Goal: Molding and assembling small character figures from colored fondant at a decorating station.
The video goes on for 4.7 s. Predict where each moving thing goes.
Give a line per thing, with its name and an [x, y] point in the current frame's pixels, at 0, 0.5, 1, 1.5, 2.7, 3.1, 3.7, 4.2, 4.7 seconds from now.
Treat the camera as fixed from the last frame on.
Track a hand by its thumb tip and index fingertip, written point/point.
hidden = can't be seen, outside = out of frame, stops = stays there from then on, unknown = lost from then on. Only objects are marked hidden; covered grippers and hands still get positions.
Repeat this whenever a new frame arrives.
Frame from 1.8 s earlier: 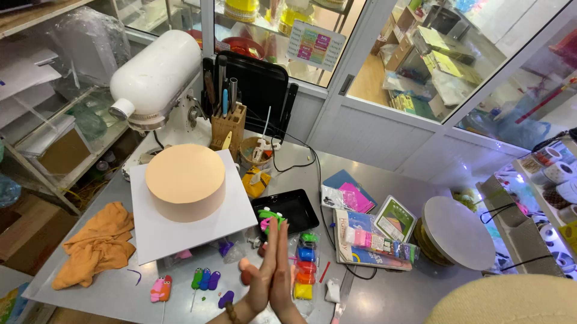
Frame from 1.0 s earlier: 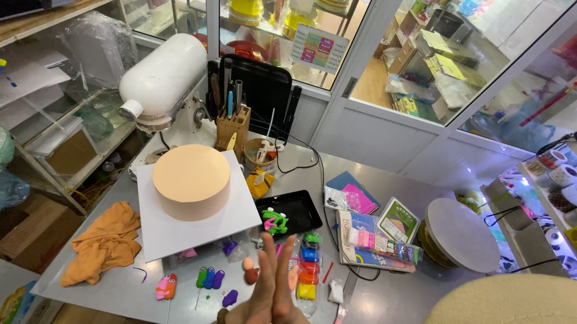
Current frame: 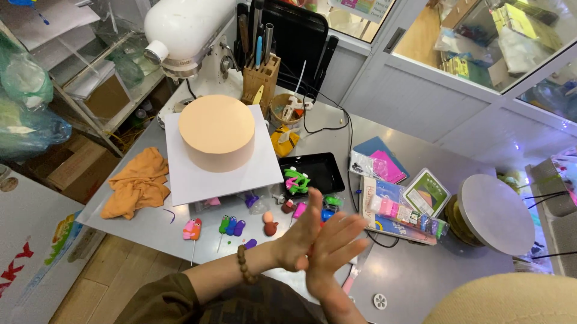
thin red-brown fondant rope: hidden hidden hidden hidden hidden hidden hidden [317, 220] [292, 213]
left hand: [313, 260]/[314, 214] [298, 269]/[316, 217] [271, 236]/[293, 176] [280, 235]/[294, 175] [321, 215]/[305, 171] [314, 197]/[300, 169] [305, 189]/[298, 176] [305, 224]/[305, 212] [281, 206]/[285, 202]
right hand: [332, 226]/[325, 220] [308, 300]/[318, 236] [330, 287]/[329, 217] [325, 282]/[340, 214] [310, 245]/[311, 206] [314, 219]/[313, 205] [305, 225]/[310, 205] [342, 214]/[331, 196] [301, 227]/[304, 218]

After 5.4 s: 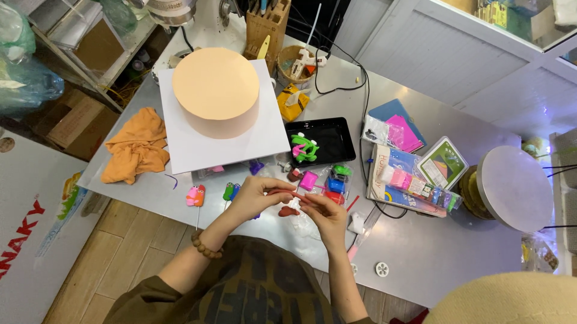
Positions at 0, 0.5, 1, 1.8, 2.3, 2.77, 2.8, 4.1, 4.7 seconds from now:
fondant figure with peach head and red-brown body: [274, 196] [274, 196] hidden hidden hidden [275, 192] [275, 192] [306, 200] [310, 196]
thin red-brown fondant rope: [290, 193] [296, 205] [301, 209] hidden hidden hidden hidden [285, 200] [301, 206]
left hand: [289, 199]/[293, 188] [294, 213]/[298, 200] [301, 220]/[302, 205] [313, 220]/[316, 210] [306, 211]/[309, 204] [267, 195]/[267, 187] [267, 195]/[267, 188] [282, 195]/[289, 184] [299, 206]/[300, 200]
right hand: [302, 209]/[308, 195] [315, 217]/[321, 210] [310, 218]/[315, 211] [316, 215]/[312, 213] [328, 202]/[315, 201] [269, 206]/[286, 194] [268, 206]/[286, 192] [297, 216]/[326, 192] [298, 214]/[329, 189]

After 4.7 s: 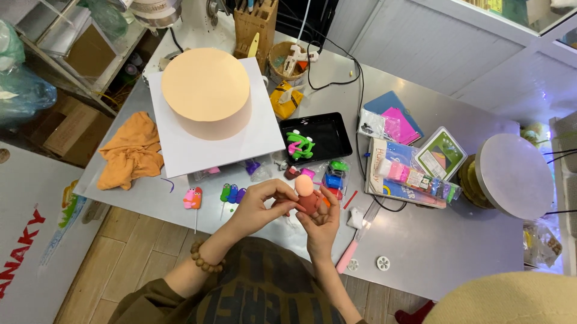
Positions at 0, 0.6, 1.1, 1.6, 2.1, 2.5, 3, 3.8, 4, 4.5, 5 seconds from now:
left hand: [294, 205]/[296, 200] [296, 208]/[296, 202] [296, 208]/[297, 203] [297, 212]/[299, 208] [293, 209]/[296, 200] [276, 199]/[277, 188] [284, 188]/[281, 171] [292, 190]/[292, 171] [292, 190]/[293, 175] [292, 187]/[291, 172] [294, 189]/[299, 179]
right hand: [296, 214]/[326, 187] [296, 213]/[326, 187] [300, 214]/[324, 188] [308, 209]/[323, 187] [308, 205]/[320, 188] [311, 206]/[322, 189] [307, 208]/[321, 190] [308, 214]/[324, 191] [310, 217]/[327, 188] [308, 220]/[321, 194] [309, 221]/[320, 195]

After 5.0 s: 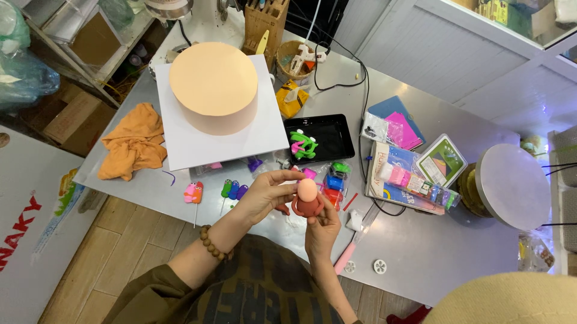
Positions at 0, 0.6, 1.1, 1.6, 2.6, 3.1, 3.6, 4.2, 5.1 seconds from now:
fondant figure with peach head and red-brown body: [307, 198] [308, 197] [321, 196] [322, 204] [333, 206] [318, 188] [319, 190] [317, 194] [313, 195]
thin red-brown fondant rope: [294, 202] [294, 203] [315, 204] [312, 210] [326, 213] [303, 193] [301, 194] [300, 198] [298, 200]
left hand: [297, 188]/[301, 177] [299, 188]/[308, 176] [307, 196]/[309, 189] [306, 202]/[310, 198] [321, 222]/[325, 202] [314, 214]/[312, 184] [311, 213]/[309, 181] [297, 193]/[308, 183] [298, 192]/[303, 180]
right hand: [309, 220]/[321, 195] [311, 216]/[319, 194] [332, 209]/[314, 196] [330, 217]/[315, 193] [338, 213]/[323, 193] [324, 212]/[323, 197] [320, 209]/[327, 193] [317, 211]/[328, 192] [313, 213]/[328, 195]

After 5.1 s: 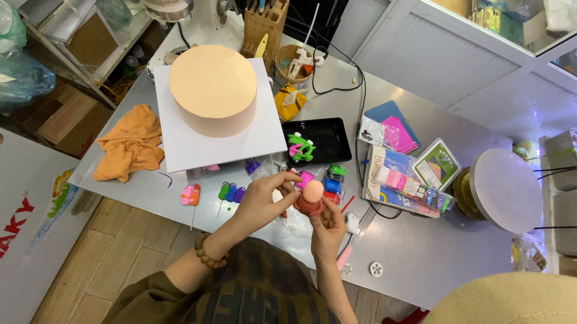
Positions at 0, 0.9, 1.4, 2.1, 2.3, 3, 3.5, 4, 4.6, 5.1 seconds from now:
fondant figure with peach head and red-brown body: [311, 198] [315, 197] [314, 198] [309, 190] [313, 190] [310, 194] [305, 204] [300, 215] [299, 210] [298, 206]
thin red-brown fondant rope: [297, 202] [298, 199] [299, 200] [296, 194] [299, 195] [297, 199] [292, 209] [287, 222] [286, 217] [285, 215]
left hand: [298, 195]/[303, 182] [304, 214]/[305, 187] [302, 205]/[305, 189] [303, 208]/[305, 187] [306, 209]/[307, 189] [311, 225]/[309, 170] [306, 225]/[309, 173] [294, 194]/[313, 196] [292, 189]/[317, 178] [301, 197]/[313, 179]
right hand: [312, 215]/[326, 198] [311, 216]/[323, 200] [310, 216]/[322, 201] [317, 211]/[317, 203] [322, 206]/[315, 199] [322, 210]/[307, 196] [311, 220]/[306, 212] [311, 232]/[297, 213] [306, 229]/[296, 210] [303, 223]/[299, 206]

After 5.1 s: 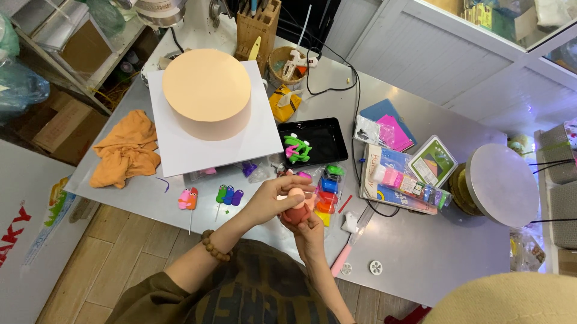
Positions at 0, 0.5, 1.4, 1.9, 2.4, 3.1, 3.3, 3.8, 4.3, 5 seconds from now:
left hand: [298, 197]/[310, 179] [289, 187]/[312, 187] [290, 187]/[317, 188] [299, 198]/[310, 194] [295, 200]/[301, 199] [286, 200]/[308, 193] [289, 203]/[309, 197] [294, 204]/[300, 198] [280, 209]/[307, 182] [286, 216]/[316, 198]
right hand: [301, 224]/[297, 207] [307, 227]/[294, 208] [305, 228]/[289, 209] [307, 229]/[292, 211] [300, 229]/[289, 213] [303, 231]/[287, 209] [302, 230]/[288, 212] [300, 231]/[288, 214] [305, 230]/[289, 210] [305, 235]/[289, 215]

